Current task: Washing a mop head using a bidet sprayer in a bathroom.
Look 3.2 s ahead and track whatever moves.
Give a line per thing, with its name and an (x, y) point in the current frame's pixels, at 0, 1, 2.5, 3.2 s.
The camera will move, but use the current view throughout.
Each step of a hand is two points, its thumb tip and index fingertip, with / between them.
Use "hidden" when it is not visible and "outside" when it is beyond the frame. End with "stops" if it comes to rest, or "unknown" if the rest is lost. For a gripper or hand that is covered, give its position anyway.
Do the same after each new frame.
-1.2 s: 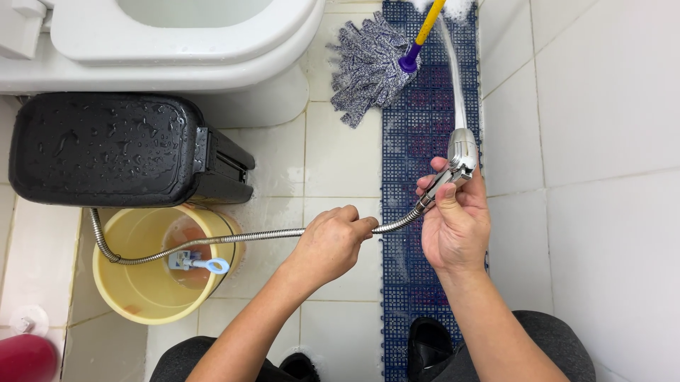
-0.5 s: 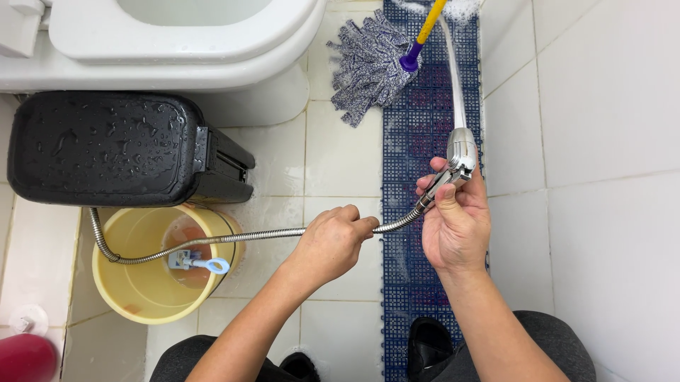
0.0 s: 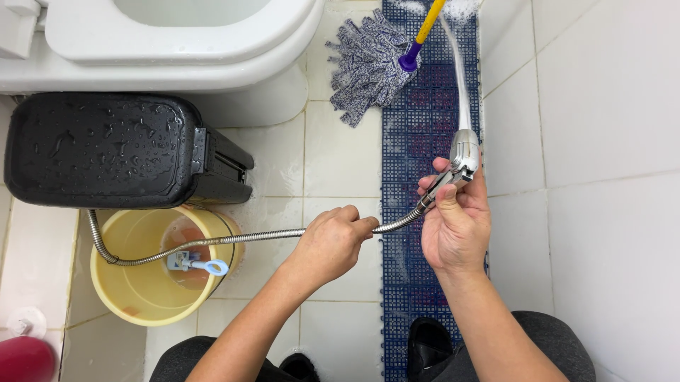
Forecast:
chrome bidet sprayer: (457, 168) (451, 168) (410, 170) (407, 163)
flexible metal hose: (237, 238) (236, 237) (233, 240) (210, 223)
left hand: (359, 234)/(374, 226) (363, 235)/(374, 225) (365, 251)/(375, 244) (345, 259)/(361, 248)
right hand: (447, 185)/(463, 149) (441, 185)/(465, 143) (424, 176)/(408, 160) (424, 172)/(409, 163)

